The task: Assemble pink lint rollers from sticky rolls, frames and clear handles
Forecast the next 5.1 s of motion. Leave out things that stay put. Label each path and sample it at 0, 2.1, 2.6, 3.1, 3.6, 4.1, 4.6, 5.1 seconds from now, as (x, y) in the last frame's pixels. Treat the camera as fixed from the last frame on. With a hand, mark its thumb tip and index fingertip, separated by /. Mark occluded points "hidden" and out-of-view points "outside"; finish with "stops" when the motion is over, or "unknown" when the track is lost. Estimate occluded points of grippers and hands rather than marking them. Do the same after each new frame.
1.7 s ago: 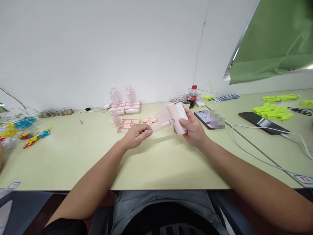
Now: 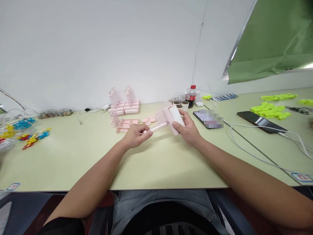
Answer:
pink roller head with white roll: (175, 119) (159, 122) (152, 115) (150, 111) (150, 111) (161, 121) (164, 127) (164, 129)
clear pink roller handle: (154, 129) (148, 132) (141, 132) (140, 131) (141, 131) (147, 128) (149, 132) (151, 133)
translucent roller cover: hidden (168, 108) (168, 108) (168, 108) (168, 107) (169, 106) (173, 119) (168, 121)
left hand: (151, 133)/(147, 136) (152, 134)/(148, 136) (149, 128)/(144, 132) (148, 125)/(144, 130) (149, 125)/(145, 128) (150, 126)/(152, 132) (151, 130)/(155, 131) (151, 131)/(156, 131)

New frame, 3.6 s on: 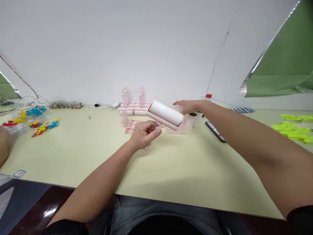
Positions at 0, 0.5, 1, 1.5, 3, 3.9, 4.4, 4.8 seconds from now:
pink roller head with white roll: (165, 116) (176, 128) (177, 134) (178, 136) (179, 132) (180, 124) (150, 105) (134, 107)
clear pink roller handle: (154, 134) (159, 132) (161, 136) (162, 138) (163, 135) (164, 131) (142, 90) (130, 96)
translucent roller cover: (183, 113) (187, 113) (191, 127) (184, 129) (181, 129) (181, 123) (150, 104) hidden
left hand: (163, 130)/(157, 133) (163, 131)/(164, 137) (163, 135)/(166, 136) (163, 136)/(166, 137) (165, 135)/(168, 135) (170, 134)/(167, 122) (145, 90)/(142, 91) (133, 99)/(129, 96)

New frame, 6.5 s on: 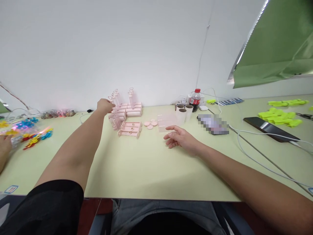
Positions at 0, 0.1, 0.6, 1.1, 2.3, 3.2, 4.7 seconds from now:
white sticky roll: (182, 116) (182, 116) (182, 116) (182, 116) (186, 119) (173, 135) (168, 137)
pink round end cap: (147, 123) (147, 123) (147, 123) hidden (154, 121) (155, 131) (160, 133)
left hand: (117, 108)/(112, 105) (117, 108)/(112, 105) (111, 104)/(105, 100) (151, 126)/(152, 125) (153, 124)/(154, 120) (159, 133)/(152, 134) (165, 137)/(161, 132)
right hand: (168, 134)/(166, 130) (167, 135)/(165, 131) (173, 128)/(173, 125) (182, 122)/(182, 111) (185, 116)/(183, 116) (171, 130)/(173, 120) (164, 142)/(161, 131)

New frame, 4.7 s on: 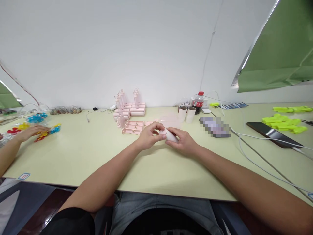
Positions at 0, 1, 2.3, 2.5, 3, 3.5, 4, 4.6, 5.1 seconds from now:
white sticky roll: (170, 136) (171, 136) (178, 135) (179, 134) (178, 131) (179, 128) (173, 126) stops
pink round end cap: (163, 132) (165, 132) (178, 123) (178, 123) (183, 121) (186, 122) (184, 126) stops
pink round end cap: hidden hidden hidden (157, 137) (159, 131) (161, 130) (161, 127) stops
left hand: (167, 136)/(164, 131) (168, 136)/(165, 132) (155, 138)/(154, 140) (155, 138)/(156, 141) (159, 131)/(164, 128) (161, 133)/(158, 133) (163, 130)/(161, 123) stops
right hand: (166, 141)/(163, 130) (167, 140)/(165, 131) (174, 131)/(175, 123) (175, 129)/(177, 123) (179, 123)/(183, 123) (184, 119)/(188, 123) (181, 121)/(185, 126) (179, 121)/(184, 127) (178, 124)/(183, 126)

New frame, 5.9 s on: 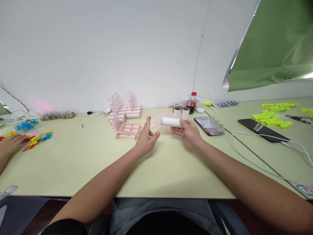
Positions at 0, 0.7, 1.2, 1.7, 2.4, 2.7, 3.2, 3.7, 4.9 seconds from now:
white sticky roll: (172, 122) (170, 128) (175, 125) (174, 124) (169, 129) (168, 133) (162, 140) (163, 144) (164, 147)
pink round end cap: (183, 123) (179, 130) (184, 125) (184, 121) (177, 123) (176, 125) (169, 131) hidden hidden
pink round end cap: (161, 121) (160, 126) (165, 125) (163, 128) (161, 136) (160, 141) (156, 150) hidden hidden
pink plastic roller frame: (126, 136) (126, 136) (126, 136) (131, 136) (143, 137) (147, 137) (151, 140) (160, 139) (162, 140)
left hand: (160, 133)/(154, 120) (162, 138)/(162, 124) (129, 128)/(132, 126) (134, 142)/(134, 141) (146, 132)/(148, 129) (153, 131)/(152, 126) (156, 126)/(155, 130) (163, 134)/(161, 132) (168, 143)/(169, 134)
right hand: (179, 118)/(183, 122) (180, 126)/(171, 122) (185, 123)/(175, 122) (184, 116)/(170, 125) (180, 120)/(162, 134) (177, 123)/(160, 138) (172, 126)/(159, 146) (169, 127)/(155, 144) (168, 128)/(155, 143)

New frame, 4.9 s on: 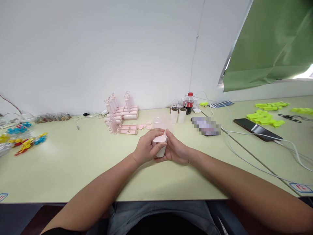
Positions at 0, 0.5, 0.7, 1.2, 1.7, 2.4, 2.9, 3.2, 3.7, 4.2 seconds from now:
right hand: (165, 129)/(152, 145) (163, 130)/(152, 142) (164, 130)/(153, 143) (163, 131)/(152, 143) (164, 132)/(154, 141) (163, 135)/(157, 142) stops

